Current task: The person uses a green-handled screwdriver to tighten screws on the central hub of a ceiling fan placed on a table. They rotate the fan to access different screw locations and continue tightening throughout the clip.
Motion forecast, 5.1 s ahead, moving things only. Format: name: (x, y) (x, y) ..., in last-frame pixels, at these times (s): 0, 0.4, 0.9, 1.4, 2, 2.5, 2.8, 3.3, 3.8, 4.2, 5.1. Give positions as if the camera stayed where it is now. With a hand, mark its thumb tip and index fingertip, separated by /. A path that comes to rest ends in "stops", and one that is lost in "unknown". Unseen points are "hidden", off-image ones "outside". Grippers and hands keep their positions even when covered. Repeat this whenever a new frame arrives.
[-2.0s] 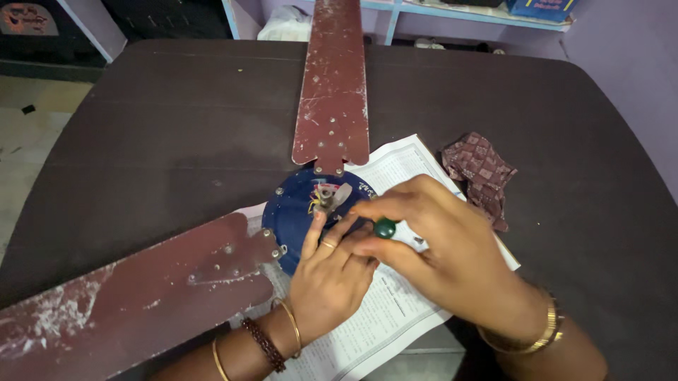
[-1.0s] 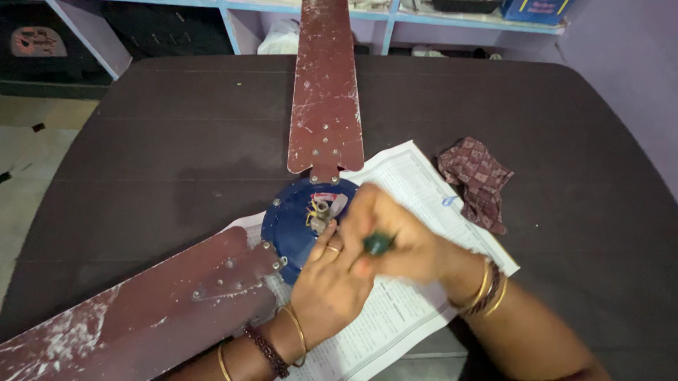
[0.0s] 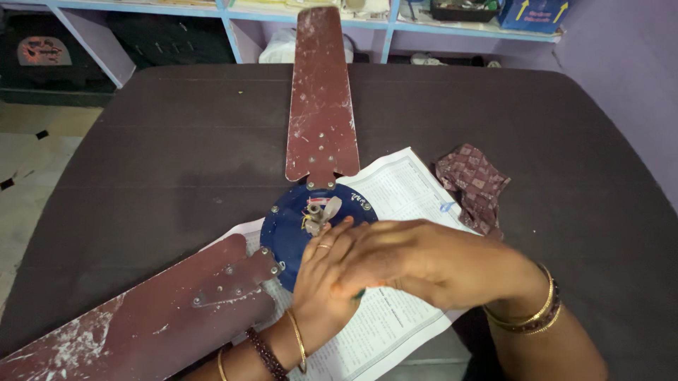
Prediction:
green-handled screwdriver: (359, 291) (367, 270) (383, 221) (388, 239) (393, 262) (394, 263) (395, 264) (396, 266) (428, 265) (416, 260) (415, 242)
left hand: (359, 273)/(369, 234) (371, 275)/(371, 236) (379, 252)/(373, 231) (360, 258)/(367, 238) (383, 264)/(379, 258) (358, 270)/(373, 257) (367, 269)/(373, 258) (367, 270)/(370, 256) (383, 284)/(373, 244) (380, 287)/(383, 243) (379, 279)/(382, 244)
right hand: (374, 292)/(335, 291) (340, 309)/(331, 286) (394, 206)/(368, 206) (377, 265)/(371, 257) (361, 274)/(373, 262) (420, 252)/(409, 272) (417, 265)/(406, 282) (457, 292)/(425, 298) (552, 271)/(496, 290) (492, 217)/(458, 262) (464, 173)/(442, 228)

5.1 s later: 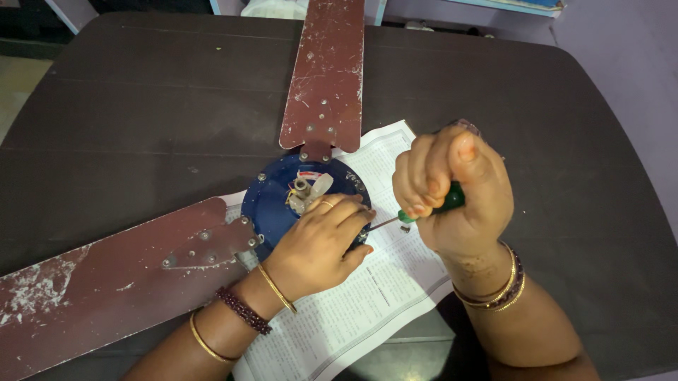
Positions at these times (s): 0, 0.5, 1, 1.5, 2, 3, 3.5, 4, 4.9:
green-handled screwdriver: (413, 213) (398, 222) (384, 231) (376, 186) (389, 205) (381, 203) (374, 187) (387, 199) (377, 216)
left hand: (369, 251)/(373, 215) (359, 241)/(365, 229) (356, 236)/(363, 214) (357, 227)/(357, 219) (366, 232)/(361, 214) (371, 237)/(365, 212) (368, 227)/(360, 211) (372, 235)/(363, 221) (369, 233)/(356, 220)
right hand: (475, 136)/(443, 198) (389, 234)/(386, 229) (347, 258)/(361, 228) (328, 199)/(363, 183) (366, 235)/(354, 189) (395, 207)/(364, 176) (354, 211)/(350, 173) (400, 197)/(366, 167) (387, 242)/(351, 202)

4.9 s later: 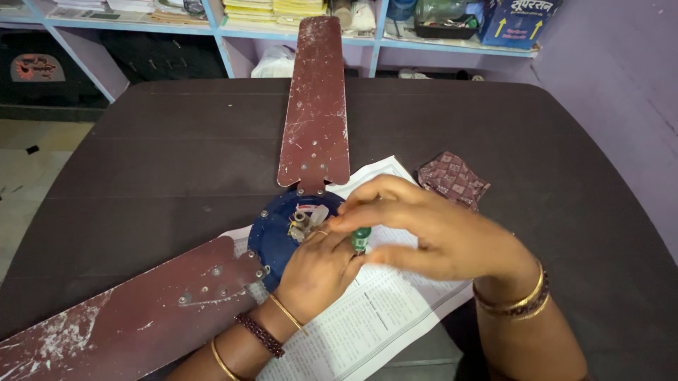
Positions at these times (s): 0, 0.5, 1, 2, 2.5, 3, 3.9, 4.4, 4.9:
green-handled screwdriver: (360, 240) (369, 232) (364, 217) (417, 210) (402, 227) (466, 269) (439, 279) (439, 293) (420, 280)
left hand: (364, 261)/(351, 249) (367, 261)/(355, 246) (365, 262)/(352, 250) (351, 280)/(366, 263) (374, 330)/(375, 318) (358, 289)/(373, 274) (354, 313)/(360, 279) (355, 306)/(350, 277) (360, 327)/(362, 320)
right hand: (370, 262)/(338, 229) (379, 239)/(352, 215) (344, 235)/(355, 209) (421, 221)/(411, 183) (394, 234)/(377, 199) (401, 276)/(391, 266) (371, 300)/(372, 287) (379, 310)/(385, 297) (393, 291)/(389, 281)

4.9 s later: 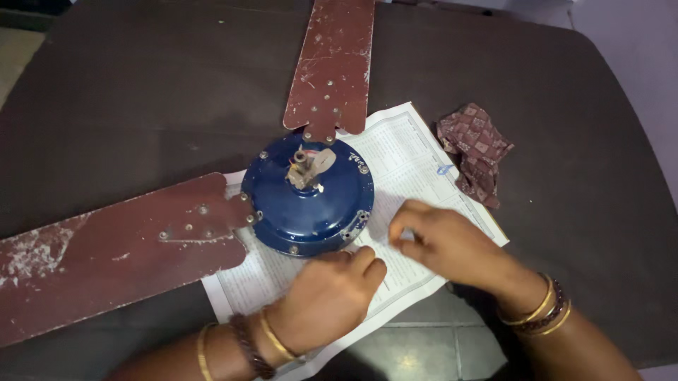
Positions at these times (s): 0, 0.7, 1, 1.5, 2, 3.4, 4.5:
green-handled screwdriver: (433, 242) (407, 223) (414, 228) (410, 236) (412, 235) (411, 237) (489, 192)
left hand: (366, 285)/(368, 278) (349, 221)/(358, 214) (352, 221)/(357, 216) (354, 224)/(359, 217) (361, 212)/(358, 218) (367, 217)/(356, 220) (366, 228)/(368, 216)
right hand: (403, 251)/(400, 240) (370, 215)/(366, 207) (375, 223)/(370, 213) (376, 223)/(365, 215) (374, 221)/(365, 215) (371, 226)/(364, 214) (489, 175)/(478, 124)

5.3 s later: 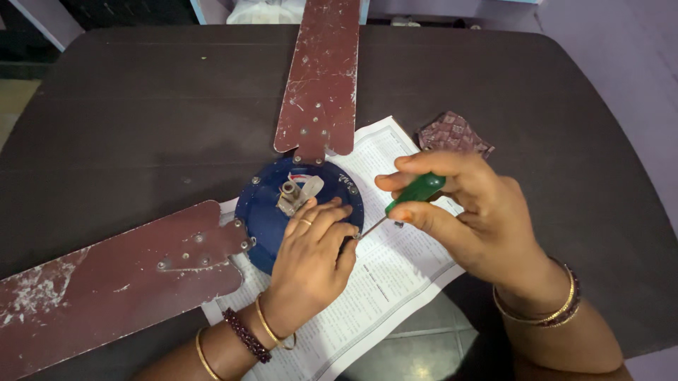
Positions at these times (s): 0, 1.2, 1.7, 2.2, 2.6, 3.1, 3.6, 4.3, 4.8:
green-handled screwdriver: (403, 201) (393, 205) (381, 212) (383, 205) (389, 206) (386, 207) (388, 200) (377, 203) (380, 207)
right hand: (401, 214)/(406, 166) (395, 215)/(399, 172) (384, 223)/(376, 178) (385, 214)/(373, 173) (379, 224)/(385, 179) (395, 209)/(376, 166) (381, 214)/(392, 169) (380, 216)/(376, 173) (377, 222)/(372, 174)

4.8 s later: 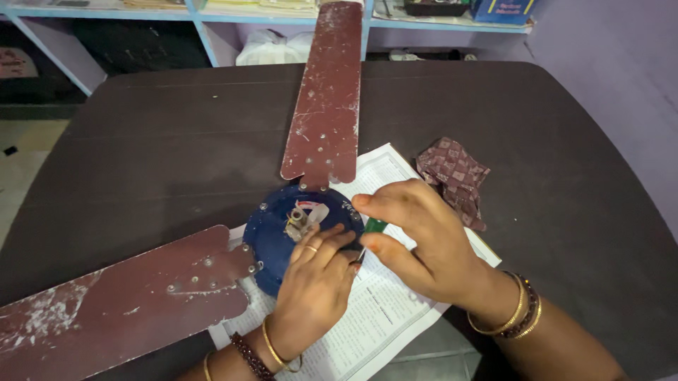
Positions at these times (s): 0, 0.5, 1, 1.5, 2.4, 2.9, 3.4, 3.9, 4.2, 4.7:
green-handled screwdriver: (372, 231) (378, 222) (364, 230) (376, 226) (380, 218) (371, 213) (375, 213) (364, 225) (369, 228) (368, 214)
left hand: (358, 268)/(354, 259) (357, 271)/(359, 244) (356, 271)/(351, 255) (355, 272)/(351, 258) (335, 273)/(360, 236) (353, 268)/(365, 239) (354, 270)/(363, 236) (350, 264)/(357, 237) (355, 264)/(362, 240) (354, 259)/(356, 236)
right hand: (370, 245)/(363, 200) (373, 235)/(376, 191) (380, 228)/(360, 192) (365, 240)/(374, 196) (378, 226)/(383, 191) (389, 206)/(374, 174) (370, 219)/(376, 174) (374, 225)/(361, 188) (369, 238)/(375, 208) (346, 224)/(353, 197)

